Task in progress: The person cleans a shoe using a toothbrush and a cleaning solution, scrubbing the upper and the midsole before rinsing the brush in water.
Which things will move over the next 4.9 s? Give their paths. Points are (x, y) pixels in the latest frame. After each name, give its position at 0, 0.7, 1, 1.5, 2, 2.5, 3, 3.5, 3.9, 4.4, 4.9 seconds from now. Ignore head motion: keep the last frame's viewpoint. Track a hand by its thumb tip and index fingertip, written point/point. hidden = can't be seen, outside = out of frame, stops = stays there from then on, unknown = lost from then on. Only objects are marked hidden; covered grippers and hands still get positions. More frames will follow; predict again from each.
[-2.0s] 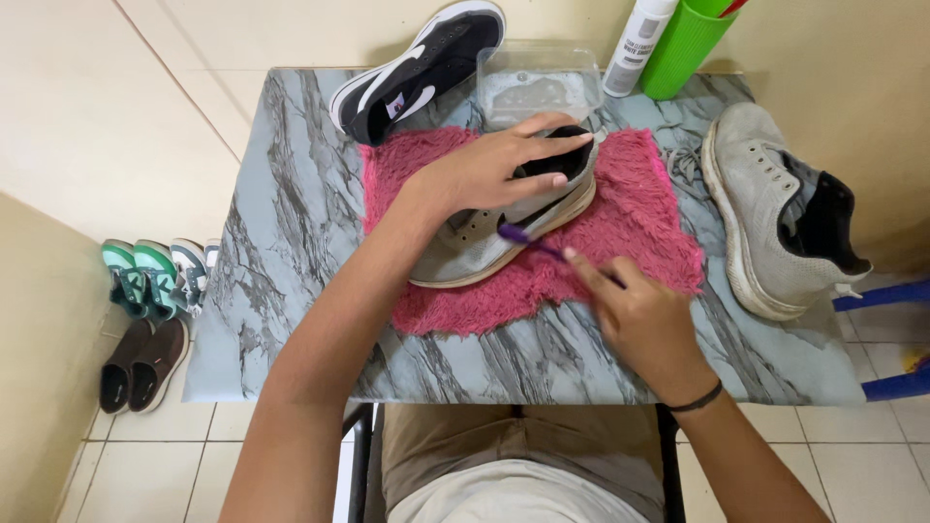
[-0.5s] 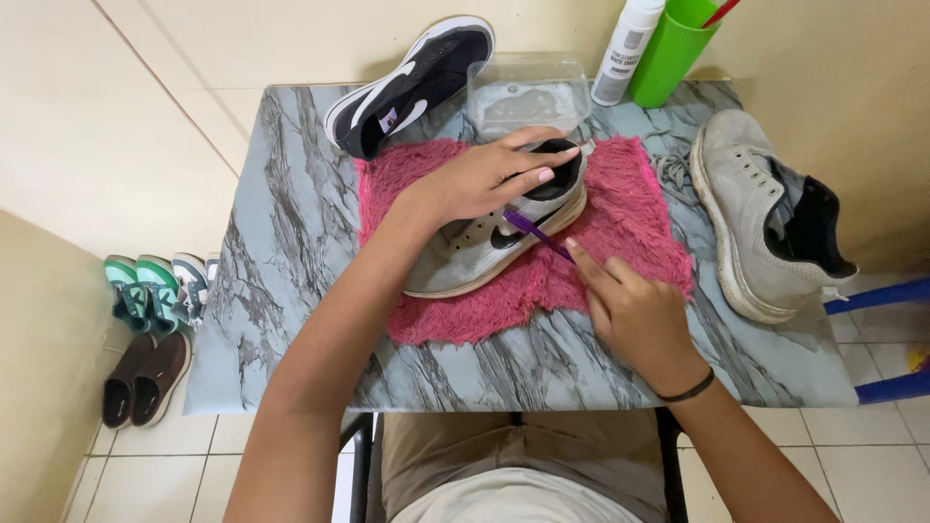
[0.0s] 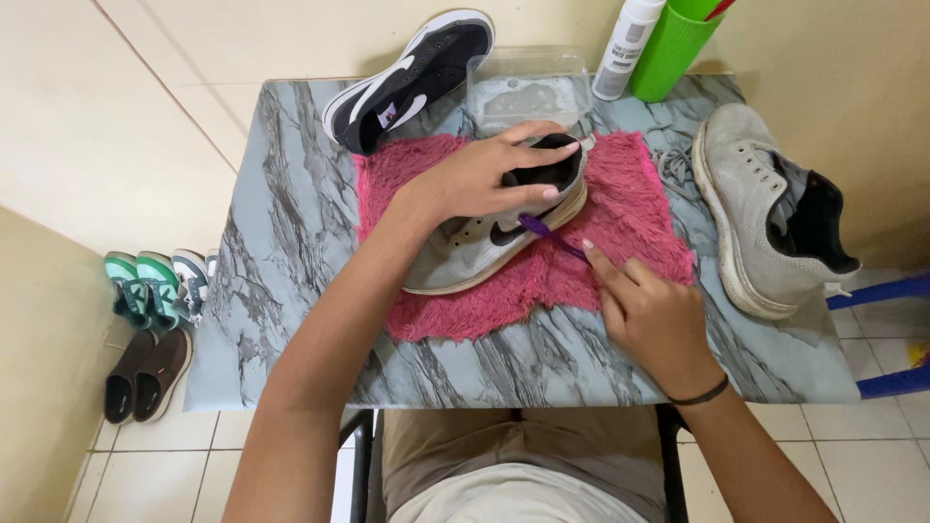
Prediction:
grey sneaker with black swoosh: (491, 227) (492, 227) (490, 227) (491, 219) (499, 227) (500, 246) (505, 237) (533, 216) stops
purple toothbrush: (567, 247) (540, 266) (519, 265) (534, 230) (561, 261) (545, 254) (544, 249) (587, 190) (607, 233) (637, 242) (579, 262)
left hand: (560, 193)/(578, 150) (555, 209)/(594, 158) (552, 201)/(597, 160) (545, 190)/(580, 143) (546, 205)/(586, 144) (556, 192)/(588, 157) (429, 319)/(465, 227) (469, 267)/(480, 221) (479, 265)/(486, 243) (470, 280)/(442, 180) (472, 274)/(460, 224)
right hand: (607, 289)/(584, 254) (585, 298)/(557, 267) (572, 284)/(533, 261) (579, 241)/(544, 222) (611, 274)/(578, 252) (580, 269)/(558, 235) (588, 257)/(572, 213) (615, 250)/(590, 180) (665, 281)/(633, 236) (688, 297)/(658, 250) (624, 322)/(600, 275)

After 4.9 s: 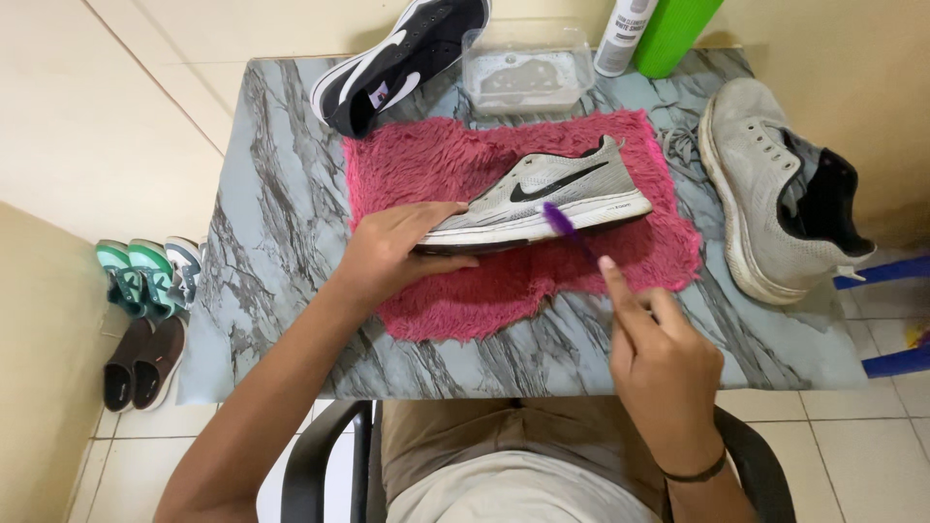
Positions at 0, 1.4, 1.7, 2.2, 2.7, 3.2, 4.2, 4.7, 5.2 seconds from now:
purple toothbrush: (584, 248) (652, 209) (648, 223) (650, 108) (546, 78) (542, 81) (548, 86) (598, 85) (605, 95)
left hand: (473, 262)/(460, 210) (498, 222)/(512, 193) (498, 234)/(507, 199) (499, 227)/(501, 195) (495, 228)/(498, 194) (494, 224)/(497, 194) (491, 222)/(495, 189) (493, 231)/(510, 195) (499, 241)/(515, 203)
right hand: (630, 311)/(607, 263) (681, 273)/(666, 223) (676, 285)/(660, 232) (671, 138)/(669, 113) (557, 81)/(560, 80) (558, 83)/(553, 81) (557, 84)/(559, 92) (622, 97)/(621, 91) (626, 113)/(621, 105)

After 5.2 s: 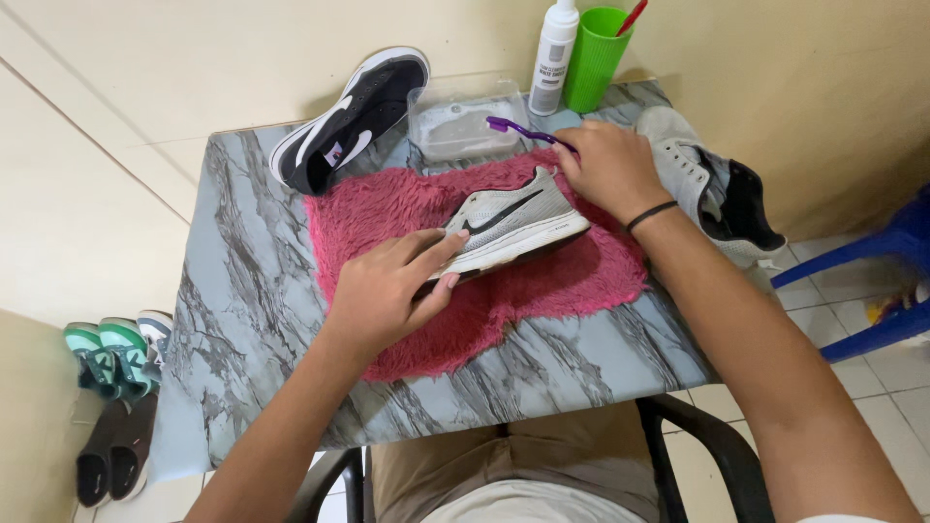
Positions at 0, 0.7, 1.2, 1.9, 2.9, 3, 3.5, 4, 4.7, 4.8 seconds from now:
purple toothbrush: (538, 135) (574, 212) (558, 219) (540, 237) (582, 204) (548, 222) (520, 238) (570, 235) (550, 248) (524, 261)
right hand: (558, 149)/(554, 142) (618, 248)/(599, 223) (611, 265)/(588, 238) (590, 281)/(561, 250) (623, 241)/(600, 213) (603, 270)/(575, 241) (573, 271)/(546, 236) (629, 269)/(597, 236) (598, 286)/(582, 262) (580, 289)/(565, 271)

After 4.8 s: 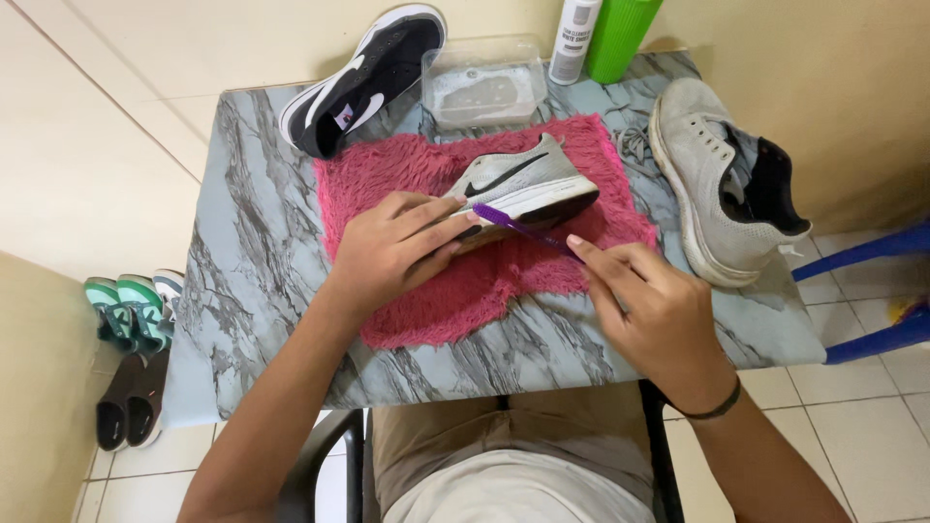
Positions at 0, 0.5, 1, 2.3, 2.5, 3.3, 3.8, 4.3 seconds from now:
purple toothbrush: (532, 235) (560, 202) (567, 201) (551, 213) (581, 193) (561, 203) (553, 215) (607, 181)
right hand: (587, 268)/(573, 248) (613, 244)/(589, 218) (620, 249)/(601, 226) (599, 252)/(580, 231) (623, 234)/(606, 211) (605, 246)/(589, 225) (600, 245)/(584, 226) (648, 218)/(633, 182)

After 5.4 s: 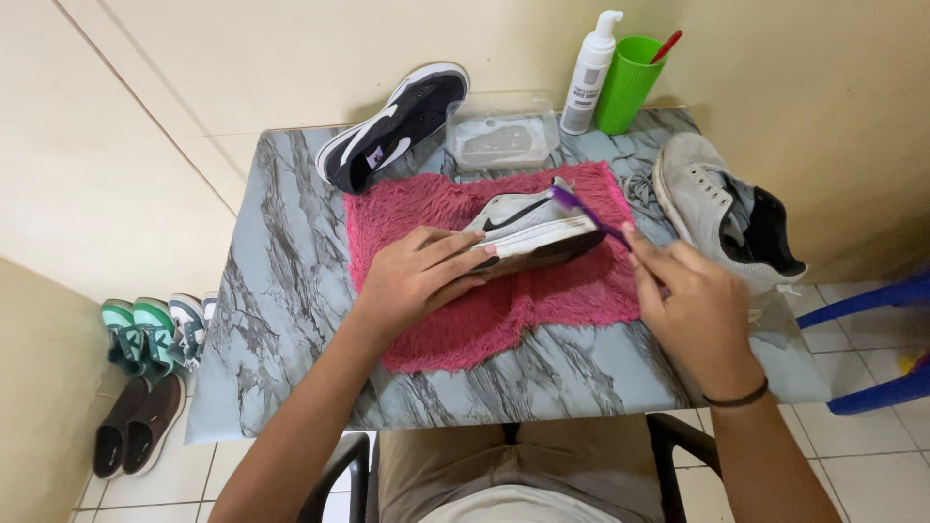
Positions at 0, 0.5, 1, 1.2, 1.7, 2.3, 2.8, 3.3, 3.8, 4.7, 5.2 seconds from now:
purple toothbrush: (599, 222) (550, 263) (572, 257) (617, 226) (563, 254) (595, 230) (606, 223) (610, 238) (598, 245) (613, 234) (605, 239)
right hand: (638, 263)/(623, 238) (601, 299)/(582, 278) (622, 288)/(600, 256) (660, 268)/(641, 233) (611, 292)/(593, 272) (629, 263)/(616, 242) (647, 265)/(630, 237) (656, 275)/(636, 239) (647, 278)/(626, 248) (648, 270)/(639, 243) (643, 280)/(629, 252)

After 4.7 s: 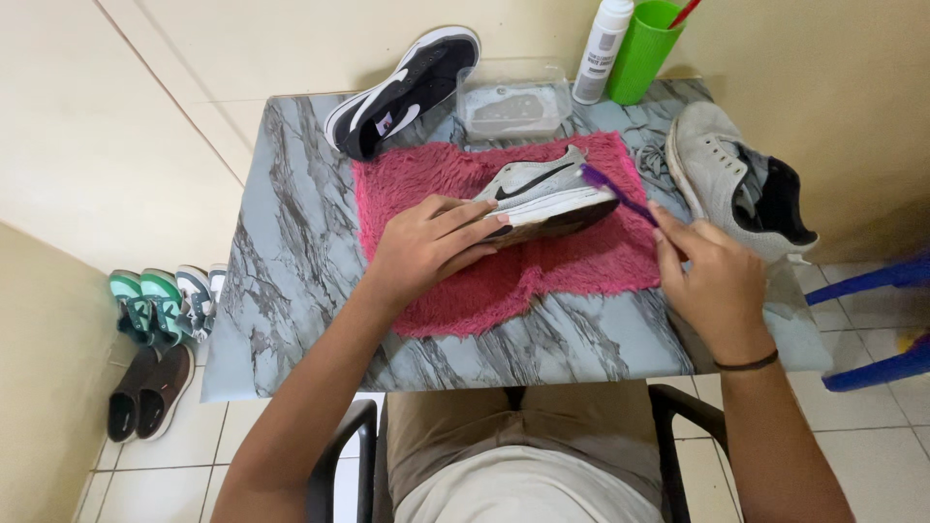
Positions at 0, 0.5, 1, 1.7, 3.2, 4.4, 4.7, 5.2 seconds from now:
purple toothbrush: (626, 200) (618, 206) (589, 225) (601, 227) (591, 190) (620, 190) (611, 199) (610, 201)
left hand: (494, 244)/(504, 220) (495, 243)/(503, 217) (493, 242)/(503, 220) (495, 243)/(505, 219) (496, 254)/(506, 244) (487, 248)/(489, 243) (480, 239)/(480, 233) (484, 241)/(492, 210)
right hand: (659, 238)/(652, 210) (654, 246)/(641, 218) (631, 258)/(614, 235) (640, 266)/(624, 242) (632, 215)/(618, 192) (649, 199)/(653, 177) (637, 210)/(637, 187) (637, 210)/(638, 192)

